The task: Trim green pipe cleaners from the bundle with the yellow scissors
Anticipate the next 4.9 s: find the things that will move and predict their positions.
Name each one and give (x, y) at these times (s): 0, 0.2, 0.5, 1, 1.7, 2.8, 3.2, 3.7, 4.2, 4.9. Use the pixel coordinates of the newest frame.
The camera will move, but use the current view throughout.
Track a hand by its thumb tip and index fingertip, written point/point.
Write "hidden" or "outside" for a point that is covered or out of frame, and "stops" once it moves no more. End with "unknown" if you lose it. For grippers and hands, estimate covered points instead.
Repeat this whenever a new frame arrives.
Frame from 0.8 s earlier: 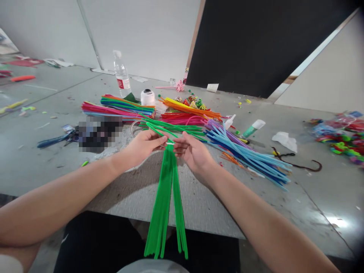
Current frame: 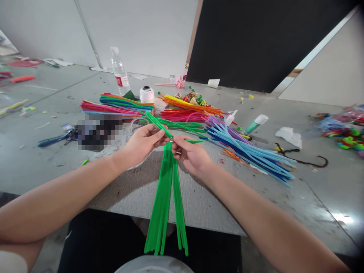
green pipe cleaner: (164, 130) (162, 132) (161, 132) (161, 132) (163, 132) (163, 135) (163, 136) (167, 137) (168, 138) (175, 138)
left hand: (168, 131)/(167, 131) (172, 135)/(171, 136) (174, 137)/(171, 143) (171, 132)/(165, 140) (172, 138)/(165, 145) (168, 147)/(167, 154) (169, 149)/(166, 156) (168, 146)/(165, 155) (168, 151)/(163, 159) (171, 147)/(162, 155)
right hand: (175, 136)/(176, 143) (174, 136)/(176, 142) (172, 139)/(177, 144) (168, 143)/(170, 139) (168, 144)/(169, 146) (169, 147)/(167, 146) (169, 148)/(167, 147) (170, 146)/(170, 149) (169, 150)/(171, 153) (168, 153)/(167, 156)

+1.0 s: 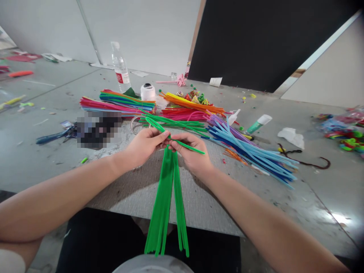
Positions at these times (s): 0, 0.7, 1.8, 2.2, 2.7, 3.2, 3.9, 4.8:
green pipe cleaner: (163, 131) (165, 131) (164, 134) (164, 134) (168, 136) (169, 137) (177, 137) (176, 137)
left hand: (173, 131)/(167, 139) (174, 137)/(167, 144) (170, 147)/(168, 154) (171, 148)/(167, 155) (170, 146)/(166, 154) (170, 150)/(165, 159) (173, 147)/(163, 154) (173, 151)/(163, 155)
right hand: (170, 142)/(172, 138) (169, 143)/(170, 145) (171, 146)/(168, 145) (171, 147)/(168, 146) (171, 145)/(171, 149) (171, 150)/(173, 152) (170, 152)/(168, 156) (171, 152)/(177, 148)

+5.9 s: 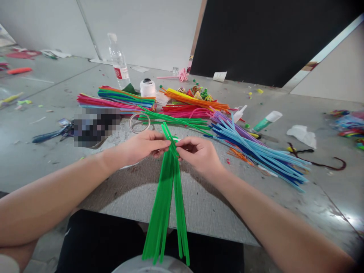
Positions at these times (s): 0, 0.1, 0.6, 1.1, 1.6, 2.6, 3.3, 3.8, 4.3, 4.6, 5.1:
green pipe cleaner: (169, 138) (169, 136) (169, 137) (169, 139) (173, 137) (173, 134) (175, 133) (175, 132) (161, 128) (149, 119) (157, 130)
left hand: (173, 143)/(165, 151) (173, 142)/(165, 150) (174, 142)/(172, 142) (169, 134)/(165, 135) (168, 138)/(168, 134) (168, 137)/(168, 132) (165, 132)/(166, 133) (164, 131)/(163, 133) (166, 126)/(170, 130) (155, 118)/(162, 117) (161, 130)/(169, 125)
right hand: (173, 150)/(176, 148) (174, 150)/(175, 149) (175, 153)/(172, 150) (174, 150)/(174, 145) (184, 141)/(181, 137) (189, 137)/(185, 135) (189, 135)/(184, 136) (191, 132)/(185, 136) (163, 145)/(166, 145) (205, 127)/(204, 131) (241, 133)/(240, 133)

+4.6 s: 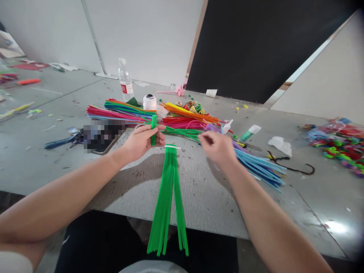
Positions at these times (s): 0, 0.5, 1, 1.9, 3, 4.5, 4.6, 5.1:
green pipe cleaner: (154, 130) (160, 139) (159, 140) (160, 144) stops
bundle of blue pipe cleaners: (251, 162) (251, 162) (251, 162) (229, 157) (241, 142) (235, 162) stops
bundle of purple pipe cleaners: (236, 144) (236, 144) (236, 144) (236, 144) (236, 144) (228, 144) (229, 145) (231, 140)
left hand: (159, 129)/(164, 128) (163, 139)/(170, 135) (163, 135)/(166, 136) (166, 138)/(168, 138) (167, 139)/(168, 139) stops
right hand: (200, 137)/(199, 140) (230, 143)/(229, 142) (228, 137)/(230, 141) (227, 162)/(229, 156) (231, 139)/(231, 138) (227, 147)/(232, 143) (226, 148)/(231, 143) (230, 146)/(229, 143)

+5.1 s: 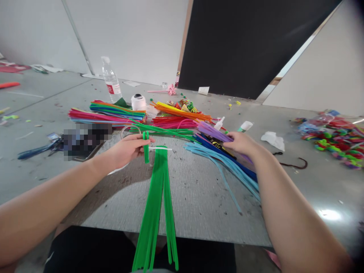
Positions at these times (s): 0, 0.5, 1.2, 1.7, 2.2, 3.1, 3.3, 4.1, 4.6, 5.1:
bundle of blue pipe cleaners: (226, 160) (226, 160) (226, 160) (226, 160) (226, 160) (232, 174) (248, 166) (243, 168) (210, 165) (208, 157)
bundle of purple pipe cleaners: (222, 138) (218, 142) (235, 134) (272, 151) (258, 161) stops
right hand: (222, 144)/(222, 141) (218, 149)/(218, 146) (228, 138)/(229, 137) (263, 143)/(266, 148) (235, 147)/(246, 157) (227, 177)/(227, 176) (239, 171)/(241, 174) (227, 159)/(229, 163) (206, 168)/(211, 167) (213, 164)/(212, 164)

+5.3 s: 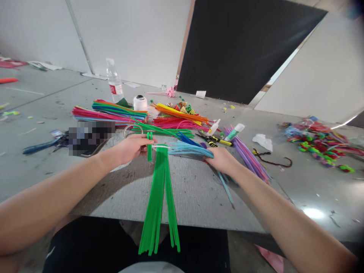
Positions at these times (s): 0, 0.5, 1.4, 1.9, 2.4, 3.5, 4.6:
green pipe cleaner: (150, 146) (149, 146) (149, 145) (149, 146) (149, 146) (152, 137) (159, 136)
bundle of blue pipe cleaners: (202, 152) (215, 135) (283, 102) (277, 133) (248, 158) (243, 159) (243, 159)
yellow and black scissors: (215, 141) (215, 141) (215, 141) (215, 141) (215, 141) (228, 125) (178, 163)
left hand: (154, 142)/(155, 141) (154, 142)/(156, 140) (154, 140)/(155, 139) (155, 143)/(156, 141) (154, 142)/(156, 142) (156, 138)/(157, 140) (159, 141)/(160, 135)
right hand: (205, 158)/(204, 160) (213, 141)/(210, 141) (254, 102)/(273, 99) (262, 131)/(267, 130) (239, 144)/(245, 142) (222, 131)/(228, 125) (175, 184)/(168, 172)

